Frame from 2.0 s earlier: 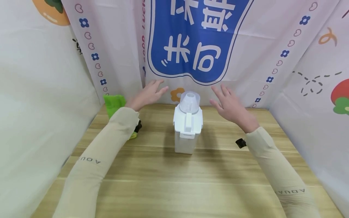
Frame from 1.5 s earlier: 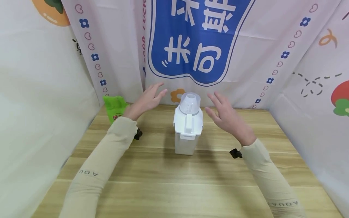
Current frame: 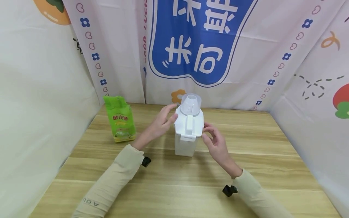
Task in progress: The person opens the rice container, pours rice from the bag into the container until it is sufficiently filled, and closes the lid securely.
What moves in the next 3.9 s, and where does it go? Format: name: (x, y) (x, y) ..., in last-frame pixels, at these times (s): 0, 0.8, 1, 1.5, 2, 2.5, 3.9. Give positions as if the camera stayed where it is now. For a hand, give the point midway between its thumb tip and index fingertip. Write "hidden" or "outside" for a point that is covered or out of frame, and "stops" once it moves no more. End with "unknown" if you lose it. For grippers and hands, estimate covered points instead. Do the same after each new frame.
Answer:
left hand: (173, 109) (176, 115) (176, 116) (175, 116) (175, 117) stops
right hand: (198, 133) (193, 141) stops

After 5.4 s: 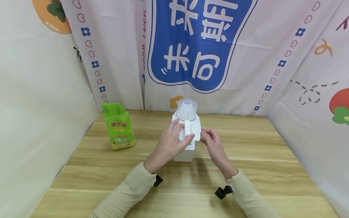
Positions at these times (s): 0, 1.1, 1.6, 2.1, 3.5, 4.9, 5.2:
left hand: (184, 132) (181, 133) (178, 131) (174, 126) stops
right hand: (197, 132) (201, 124) (203, 126) (200, 129) stops

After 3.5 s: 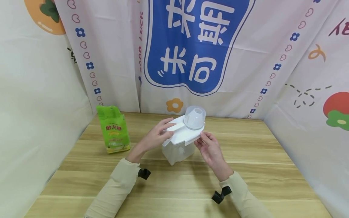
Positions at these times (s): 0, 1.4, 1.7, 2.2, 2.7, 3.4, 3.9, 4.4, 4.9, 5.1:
left hand: (171, 129) (170, 127) (170, 127) (170, 129) (169, 128) (166, 126) (165, 125) (165, 124) (167, 119) (168, 117)
right hand: (197, 133) (197, 133) (197, 133) (197, 134) (197, 138) (196, 142) (207, 135) (205, 127) (200, 131) (199, 133)

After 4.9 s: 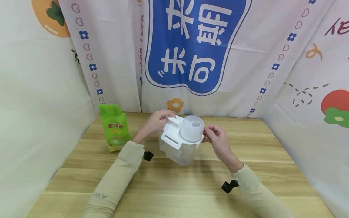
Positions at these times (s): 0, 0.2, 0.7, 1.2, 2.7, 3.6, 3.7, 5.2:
right hand: (199, 129) (198, 131) (196, 134) (196, 137) (194, 140) (194, 138) (193, 139) (191, 150)

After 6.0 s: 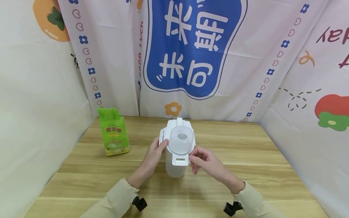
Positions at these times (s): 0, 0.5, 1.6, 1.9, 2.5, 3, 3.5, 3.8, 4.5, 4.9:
translucent plastic rice container: (175, 168) (175, 168) (175, 160) stops
left hand: (162, 138) (162, 137) (163, 130) stops
right hand: (185, 158) (193, 147) (194, 137) (193, 137) (192, 139) (193, 141) stops

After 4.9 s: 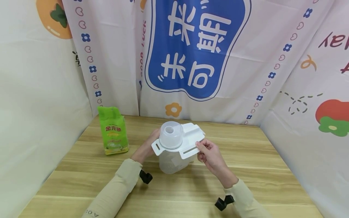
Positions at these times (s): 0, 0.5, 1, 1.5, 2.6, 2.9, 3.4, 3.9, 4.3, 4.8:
translucent plastic rice container: (175, 162) (175, 162) (175, 162) (176, 162) (179, 160) (179, 160) (179, 159) (179, 160) (179, 158) (179, 154)
white lid with clear measuring cup: (179, 137) (179, 138) (179, 138) (179, 139) (180, 137) (181, 137) (180, 136) (180, 137) (183, 131) (191, 129)
left hand: (164, 129) (157, 132) (156, 140) (165, 149) (170, 148) (171, 148) (171, 148) (171, 148) (169, 145) (168, 145)
right hand: (193, 145) (193, 146) (195, 147) (196, 138) (184, 131) (184, 131) (184, 130) (183, 130) (187, 129) (196, 126)

